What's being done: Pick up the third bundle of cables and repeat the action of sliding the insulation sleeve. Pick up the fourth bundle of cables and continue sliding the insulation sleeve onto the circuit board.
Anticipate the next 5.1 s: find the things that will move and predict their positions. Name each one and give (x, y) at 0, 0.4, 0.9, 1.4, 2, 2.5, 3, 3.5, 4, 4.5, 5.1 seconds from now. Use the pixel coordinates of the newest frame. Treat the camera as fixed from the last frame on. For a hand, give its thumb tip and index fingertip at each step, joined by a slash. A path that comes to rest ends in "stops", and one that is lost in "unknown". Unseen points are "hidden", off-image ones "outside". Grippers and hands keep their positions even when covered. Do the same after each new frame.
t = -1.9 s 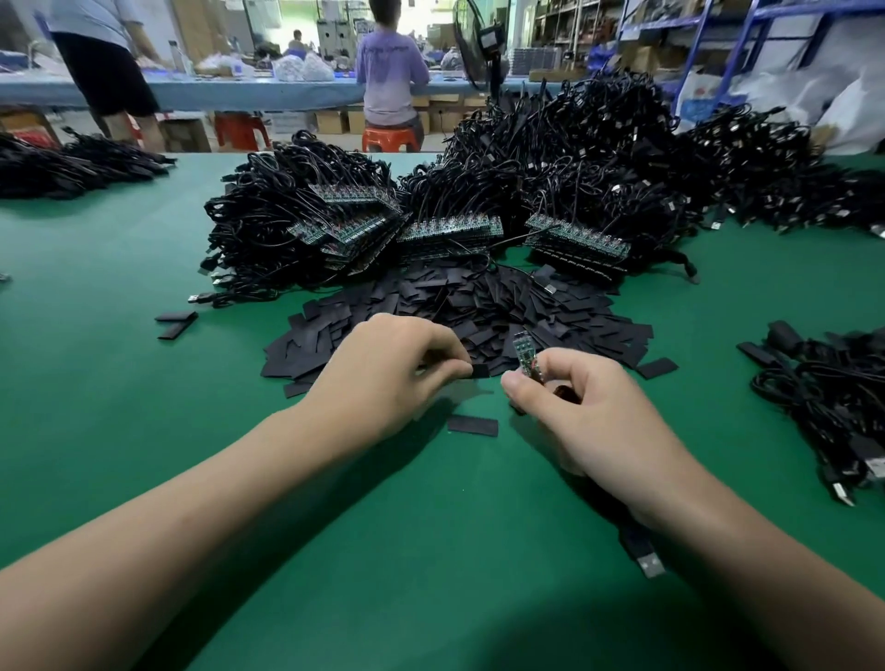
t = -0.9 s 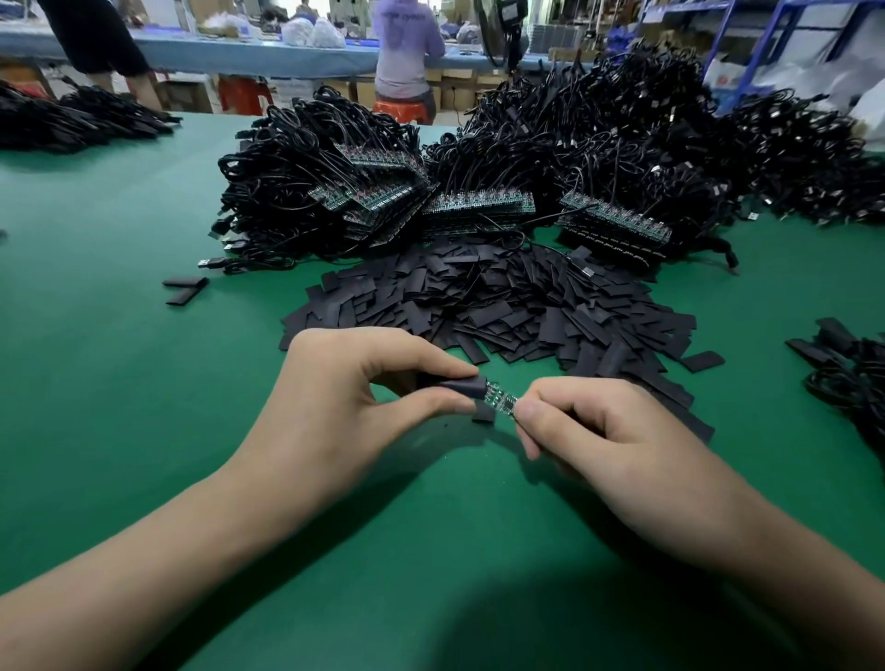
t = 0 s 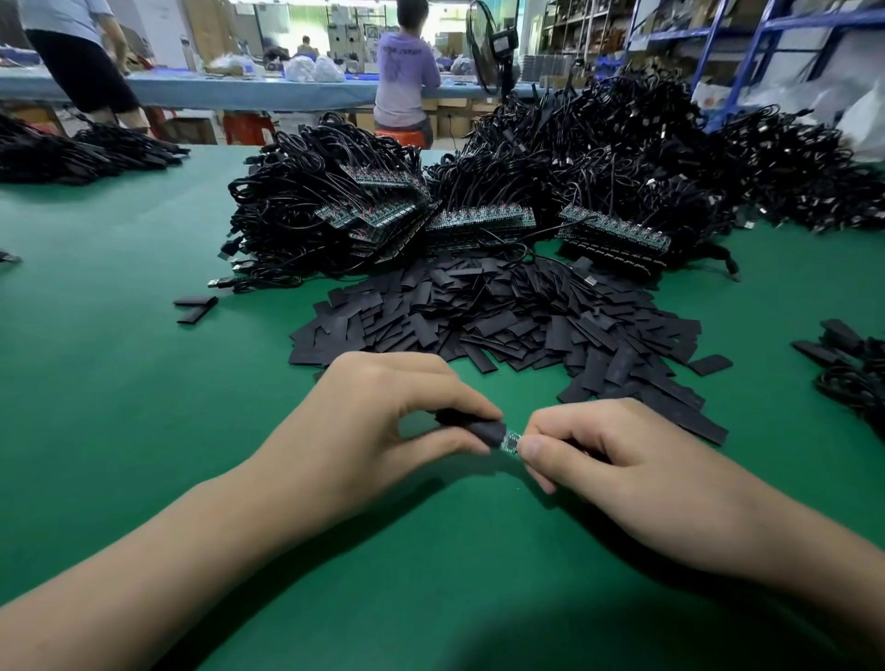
coiled black USB cable with small circuit board: (581, 454) (579, 417) (585, 430) (577, 424) (562, 436) (551, 435) (543, 436) (549, 444) (541, 445) (548, 437) (567, 423)
flat black insulation sleeve: (473, 426) (469, 405) (475, 411) (475, 401) (473, 393) (486, 370) (491, 367) (489, 371) (482, 377) (488, 376) (482, 358)
left hand: (494, 439)/(497, 414) (493, 425)/(493, 397) (498, 426)/(500, 397) (499, 411)/(500, 386) (491, 401)/(494, 371) (502, 399)/(486, 320) (491, 402)/(484, 313) (501, 403)/(483, 306) (478, 406)/(484, 338) (479, 399)/(480, 323) (490, 391)/(462, 296)
right hand: (517, 441)/(548, 488) (528, 409)/(540, 406) (522, 421)/(528, 428) (526, 417)/(525, 405) (531, 399)/(527, 408) (515, 419)/(506, 414) (506, 420)/(506, 391) (511, 419)/(500, 396) (504, 428)/(491, 407) (512, 418)/(498, 401) (513, 424)/(499, 386)

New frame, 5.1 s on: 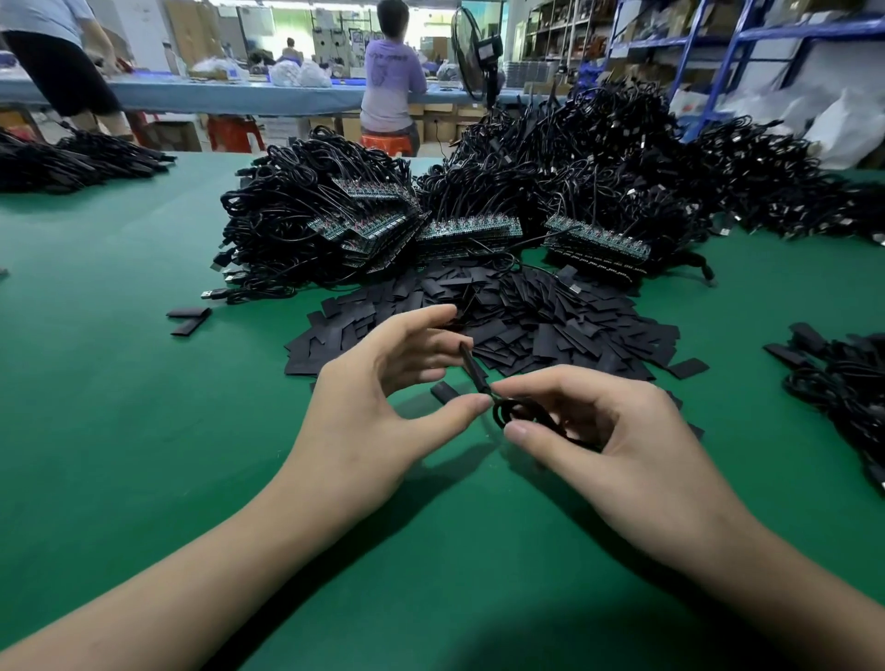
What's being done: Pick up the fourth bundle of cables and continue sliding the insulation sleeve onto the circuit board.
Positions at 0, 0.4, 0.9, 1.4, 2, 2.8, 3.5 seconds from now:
coiled black USB cable with small circuit board: (556, 429) (821, 370) (800, 406) stops
flat black insulation sleeve: (474, 368) (748, 325) (753, 344) stops
green circuit board strip with attached black cables: (599, 237) (599, 237) (599, 237) (599, 237) (599, 237) (605, 238) (620, 219)
left hand: (483, 401)/(455, 310) (449, 371)/(455, 333) (513, 261)/(515, 256) (527, 245)/(521, 242) (572, 193)/(576, 198) (577, 210)/(563, 246) (617, 219)/(611, 214)
right hand: (505, 432)/(492, 396) (762, 356)/(769, 330) (654, 307)/(646, 315) (681, 297)/(660, 306) (676, 302)/(656, 310) stops

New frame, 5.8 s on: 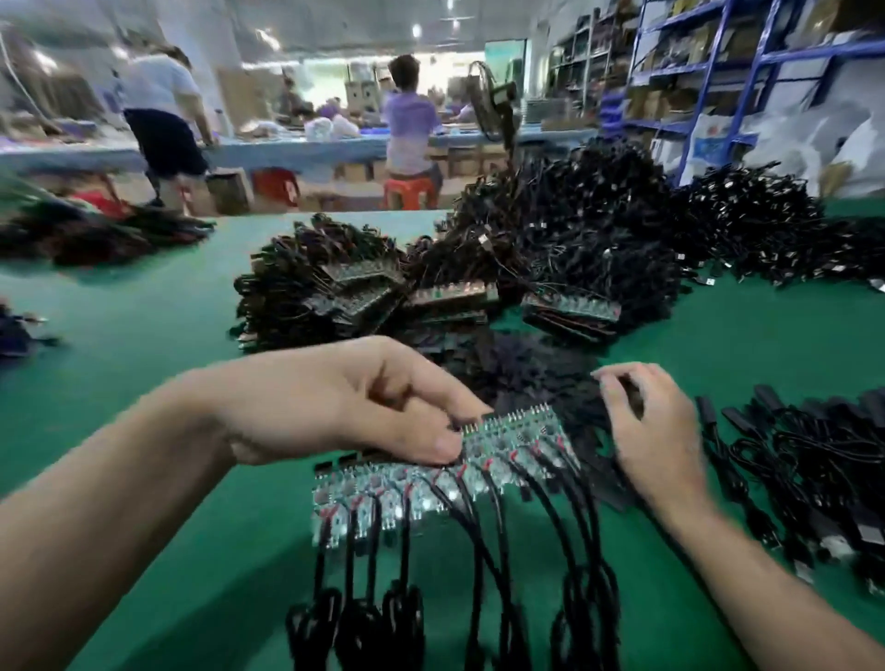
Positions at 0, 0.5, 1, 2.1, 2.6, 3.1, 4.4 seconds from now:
green circuit board strip with attached black cables: (445, 468) (459, 478) (459, 500) (458, 547) stops
coiled black USB cable with small circuit board: (312, 625) (323, 572) (347, 580) (367, 529) (560, 506) (517, 492) (509, 496)
flat black insulation sleeve: (410, 465) (410, 465) (410, 465) hidden (408, 475) (444, 480) (417, 469)
left hand: (470, 454)/(472, 454) (430, 447)/(434, 455) (407, 516)/(383, 542) (377, 417)/(382, 457) (417, 473)/(417, 464) (442, 478)/(445, 470) (417, 480)/(420, 457)
right hand: (608, 377)/(596, 380) (459, 462)/(466, 479) (413, 495)/(430, 509) (388, 465)/(378, 492) (478, 441)/(493, 487) (448, 460)/(447, 482) (457, 465)/(460, 500)

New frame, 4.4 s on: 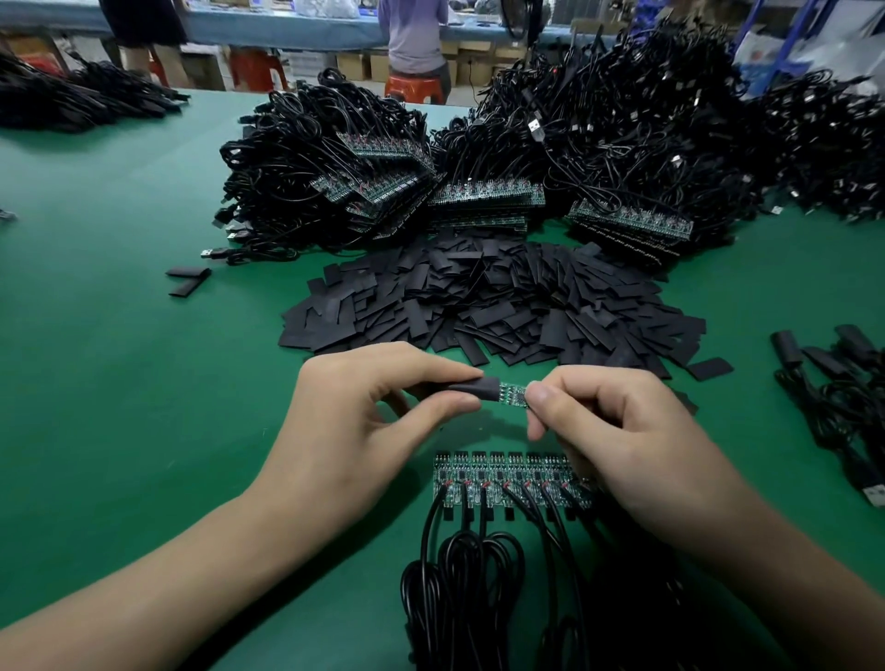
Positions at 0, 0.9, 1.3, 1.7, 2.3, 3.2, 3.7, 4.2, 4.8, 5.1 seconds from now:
coiled black USB cable with small circuit board: (602, 429) (599, 439) (596, 437) (600, 452) (586, 456) (560, 431) (566, 424) (549, 465) (552, 481) (547, 474)
flat black insulation sleeve: (467, 389) (472, 403) (474, 414) (481, 418) (474, 415) (466, 359) (471, 357) (488, 380) (499, 396) (487, 382)
left hand: (475, 402)/(478, 374) (482, 409)/(490, 380) (482, 416)/(490, 387) (489, 415)/(495, 387) (487, 413)/(492, 386) (481, 392)/(465, 313) (486, 390)/(472, 310) (504, 409)/(487, 320) (506, 429)/(494, 332) (499, 413)/(484, 325)
right hand: (536, 386)/(526, 430) (525, 398)/(523, 428) (513, 410)/(509, 440) (518, 412)/(524, 453) (510, 405)/(513, 438) (496, 425)/(486, 390) (505, 415)/(492, 382) (517, 408)/(508, 406) (526, 422)/(517, 430) (510, 425)/(502, 415)

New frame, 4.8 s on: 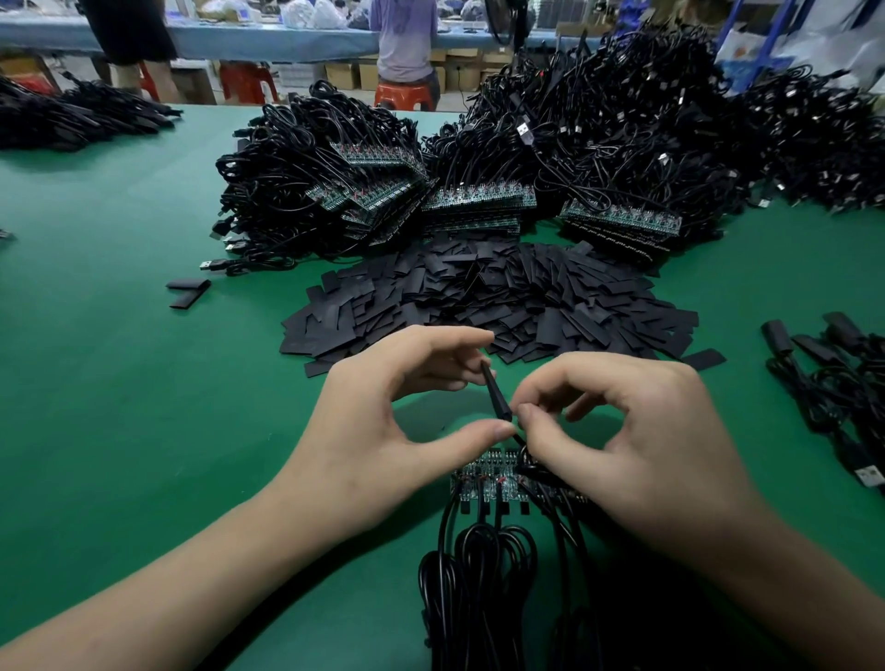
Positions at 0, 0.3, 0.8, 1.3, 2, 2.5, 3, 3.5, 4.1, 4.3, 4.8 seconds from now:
green circuit board strip with attached black cables: (523, 477) (523, 477) (523, 477) (523, 477) (539, 481) (547, 459) (526, 438) (525, 439) (534, 448) (543, 475) (543, 475)
coiled black USB cable with small circuit board: (550, 470) (544, 464) (546, 466) (549, 473) (817, 378) (830, 400) (832, 409) stops
flat black insulation sleeve: (496, 392) (485, 378) (488, 390) (488, 387) (768, 299) (779, 338) stops
coiled black USB cable with small circuit board: (437, 598) (437, 598) (437, 598) (437, 598) (439, 601) (448, 619) (444, 589) (446, 576) (435, 561) (440, 557) (757, 410)
left hand: (505, 424)/(490, 331) (497, 408)/(480, 324) (500, 420)/(484, 329) (500, 418)/(480, 335) (508, 482)/(477, 446) (483, 458)/(482, 427) (473, 428)/(471, 416) (467, 427)/(466, 424) (460, 394)/(445, 389) (440, 372)/(429, 371) (481, 342)/(494, 319)
right hand: (524, 417)/(516, 424) (509, 419)/(500, 411) (509, 418)/(503, 418) (523, 422)/(517, 420) (829, 289)/(815, 292) (775, 339)/(807, 353) (479, 415)/(496, 433) (469, 415)/(479, 427) (476, 423)/(469, 424) (452, 416)/(438, 416) (694, 227)/(680, 255)

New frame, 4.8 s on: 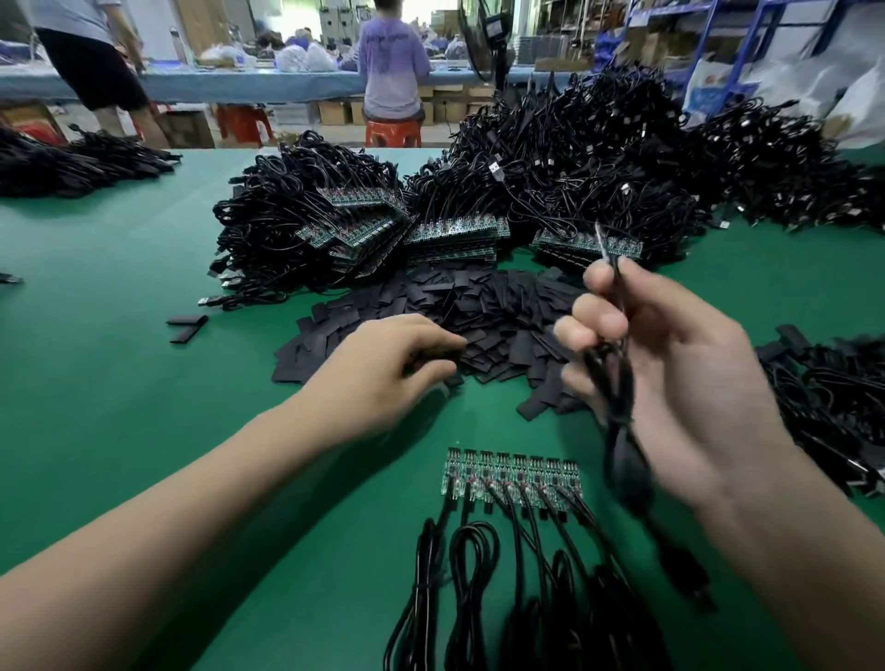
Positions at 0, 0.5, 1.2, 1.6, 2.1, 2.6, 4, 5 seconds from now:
coiled black USB cable with small circuit board: (618, 408) (607, 486) (588, 495) (574, 490) (573, 485) (574, 505) (549, 443) (542, 447)
flat black insulation sleeve: hidden (468, 335) (468, 400) (447, 400) (445, 396) (453, 427) (439, 404) (435, 373)
left hand: (456, 364)/(468, 342) (460, 324)/(470, 322) (477, 414)/(480, 384) (455, 413)/(460, 389) (449, 411)/(455, 389) (456, 435)/(465, 414) (457, 417)/(463, 393) (453, 389)/(427, 340)
right hand: (614, 262)/(600, 286) (516, 359)/(522, 406) (502, 370)/(500, 415) (500, 396)/(510, 440) (506, 398)/(514, 446) (491, 430)/(521, 473) (493, 416)/(487, 417) (482, 409)/(474, 402)

